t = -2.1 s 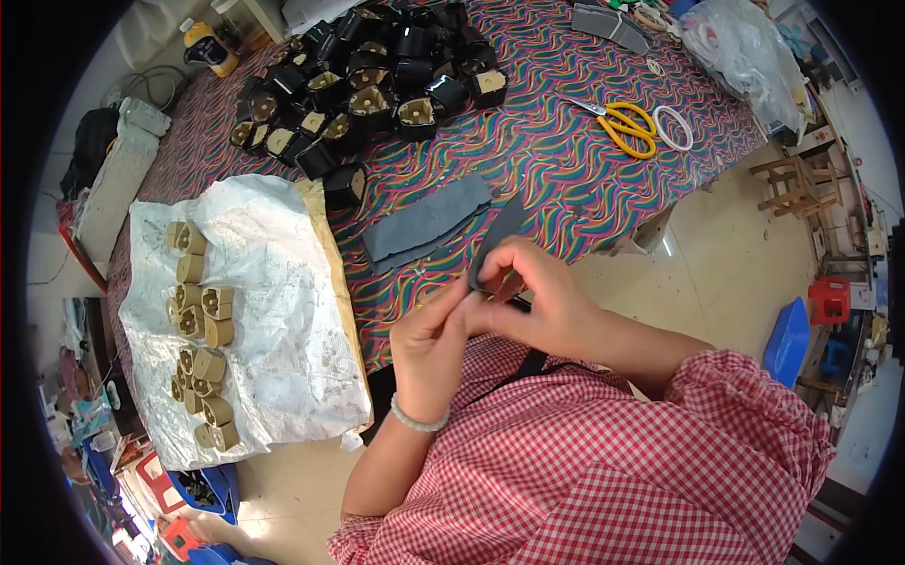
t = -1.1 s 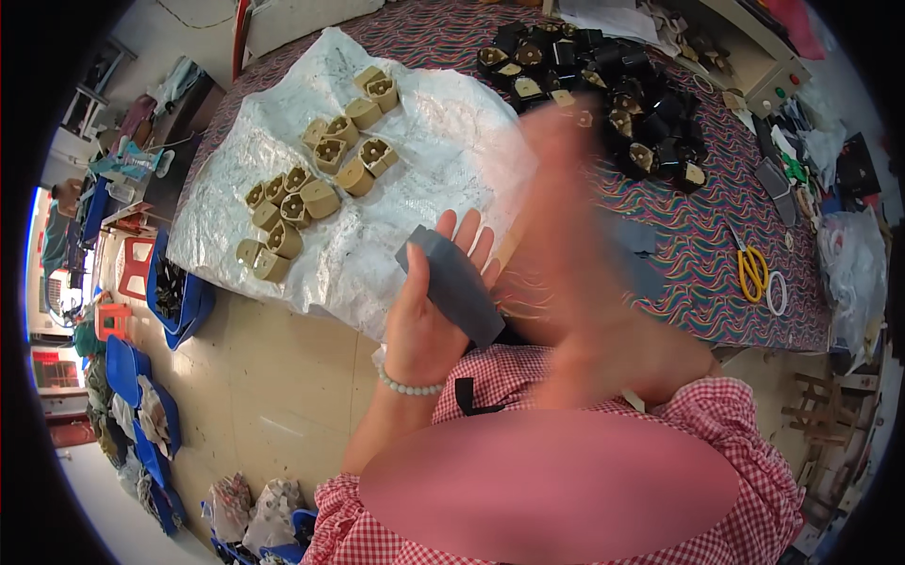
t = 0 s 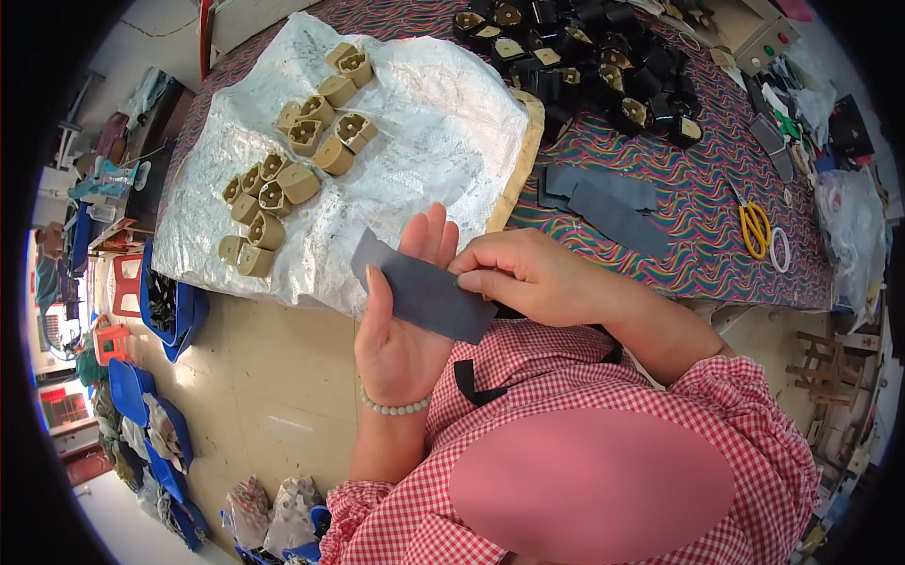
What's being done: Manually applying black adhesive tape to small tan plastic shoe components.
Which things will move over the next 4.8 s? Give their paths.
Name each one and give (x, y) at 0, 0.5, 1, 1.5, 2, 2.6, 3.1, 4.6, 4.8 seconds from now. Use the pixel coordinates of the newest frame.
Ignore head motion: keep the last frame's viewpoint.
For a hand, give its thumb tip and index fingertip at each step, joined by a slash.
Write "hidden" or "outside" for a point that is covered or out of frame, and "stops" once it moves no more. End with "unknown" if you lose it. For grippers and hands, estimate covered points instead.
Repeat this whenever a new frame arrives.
black tape strip with grey backing: (424, 291) (471, 302) (440, 179) (429, 150) (452, 153) (425, 170) (404, 206) (491, 196) (489, 198)
tan plastic shoe heel: (232, 250) (232, 250) (232, 250) (232, 250) (232, 250) (232, 250) (216, 273) (430, 241) (429, 242)
left hand: (363, 269)/(418, 217) (389, 273)/(450, 257) (215, 258)/(204, 244) (459, 202)/(469, 181) (413, 153)/(412, 147) (222, 243)/(207, 237) (193, 268)/(209, 262) (431, 260)/(414, 218) (436, 261)/(413, 219)
right hand: (471, 286)/(460, 282) (487, 287)/(450, 274) (375, 255)/(361, 249) (506, 174)/(500, 160) (497, 192)/(493, 182) (375, 206)/(364, 217) (384, 232)/(382, 229) (457, 234)/(465, 215) (452, 239)/(463, 223)

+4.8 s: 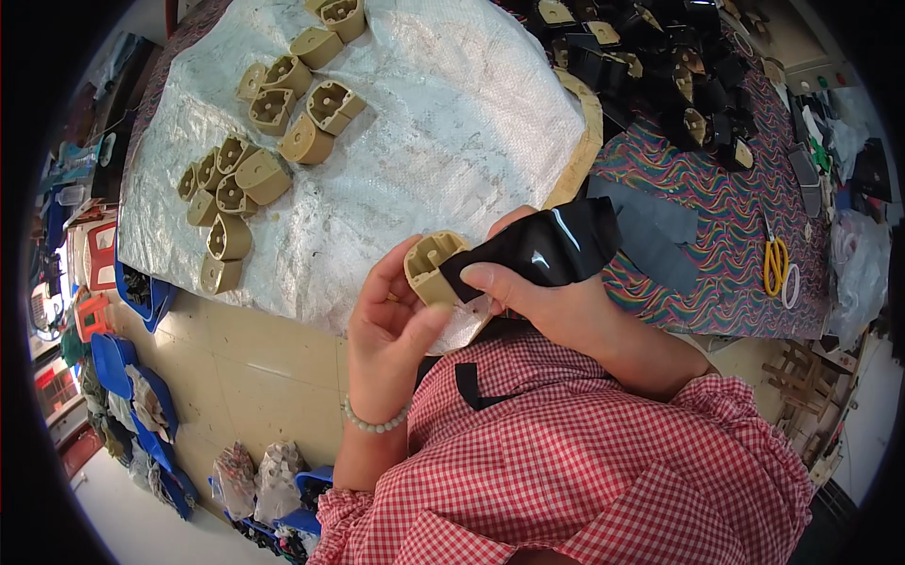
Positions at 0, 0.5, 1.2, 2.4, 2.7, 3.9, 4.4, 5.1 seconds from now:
black tape strip with grey backing: (534, 250) (561, 244) (508, 279) (473, 293) (438, 319) (441, 283) (421, 280) (437, 319)
tan plastic shoe heel: (437, 267) (447, 299) (443, 314) (444, 310) (427, 306) (458, 288) (441, 305) (473, 297)
left hand: (450, 309)/(417, 238) (470, 354)/(434, 237) (494, 342)/(432, 241) (473, 340)/(450, 253) (440, 340)/(407, 269) (449, 328)/(428, 252) (370, 284)/(437, 226) (411, 290)/(458, 255)
right hand: (472, 281)/(486, 256) (486, 283)/(484, 258) (492, 291)/(485, 272) (480, 309)/(489, 304) (472, 332)/(475, 308) (463, 253)/(416, 253) (470, 343)/(440, 243) (468, 346)/(446, 224)

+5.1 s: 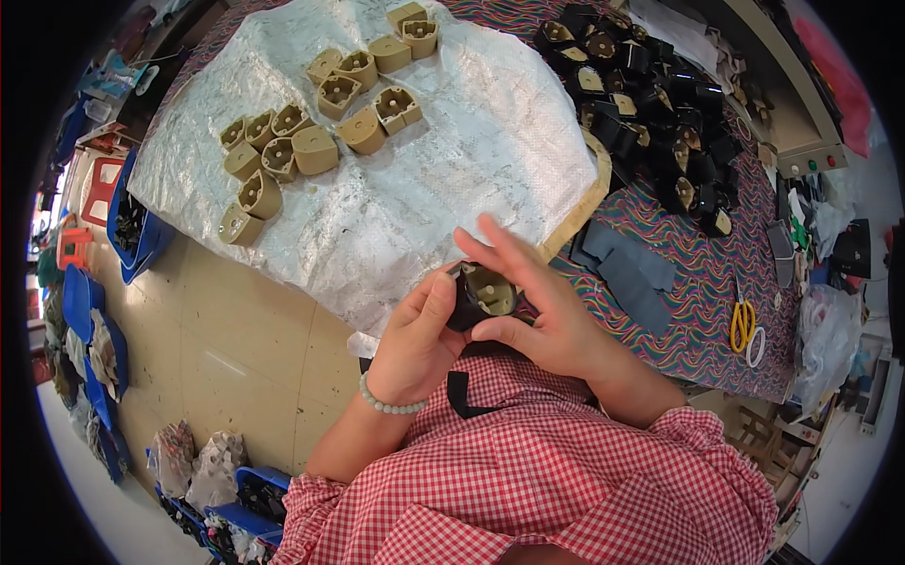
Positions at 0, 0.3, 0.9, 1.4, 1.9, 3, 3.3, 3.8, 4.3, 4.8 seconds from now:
black tape strip with grey backing: (464, 297) (444, 288) (457, 304) (472, 295) (460, 305) (489, 276) (479, 331) (476, 332) (479, 333) (483, 312)
tan plastic shoe heel: (485, 295) (470, 285) (484, 308) (473, 322) (479, 312) (471, 301) (470, 312) (487, 309) (494, 310) (503, 311)
left hand: (434, 278)/(476, 260) (421, 269)/(469, 256) (444, 303)/(493, 311) (406, 273)/(497, 313) (460, 359)/(451, 264) (491, 329)/(471, 247) (487, 355)/(493, 252) (465, 313)/(481, 241) (492, 351)/(504, 263) (500, 354)/(505, 261)
right hand: (477, 333)/(484, 224) (460, 332)/(474, 211) (476, 347)/(453, 266) (516, 275)/(446, 273) (501, 247)/(456, 256) (482, 308)/(466, 279) (498, 303)/(473, 316) (490, 336)/(475, 330) (509, 306)/(485, 343) (509, 274)/(483, 315)

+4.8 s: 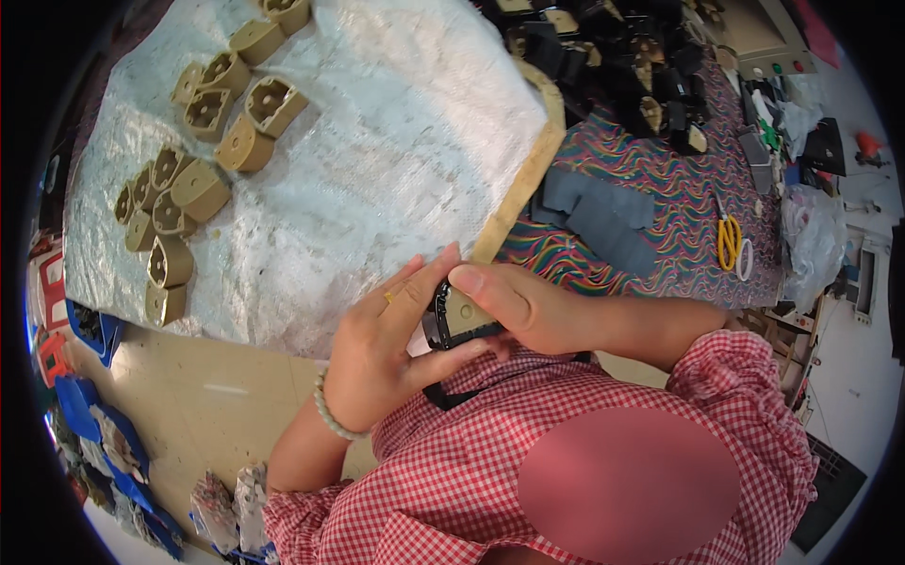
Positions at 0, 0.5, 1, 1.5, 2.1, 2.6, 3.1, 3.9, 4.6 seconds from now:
black tape strip with grey backing: (611, 234) (611, 234) (558, 283) (532, 297) (352, 201) (342, 214) (353, 215) (403, 249) (577, 220)
tan plastic shoe heel: (165, 302) (165, 302) (165, 302) (165, 302) (165, 302) (154, 295) (161, 307) (203, 385) (496, 281)
left hand: (473, 360)/(449, 254) (543, 304)/(565, 260) (523, 279)/(533, 270) (525, 334)/(535, 298) (206, 288)/(152, 283) (169, 279)/(164, 256) (179, 299)/(165, 273) (207, 378)/(180, 325) (470, 284)/(472, 220)
right hand: (458, 271)/(443, 315) (620, 216)/(627, 186) (578, 285)/(578, 263) (527, 289)/(508, 259) (306, 220)/(303, 222) (301, 234)/(303, 234) (310, 233)/(308, 231) (357, 250)/(340, 237) (547, 201)/(522, 186)

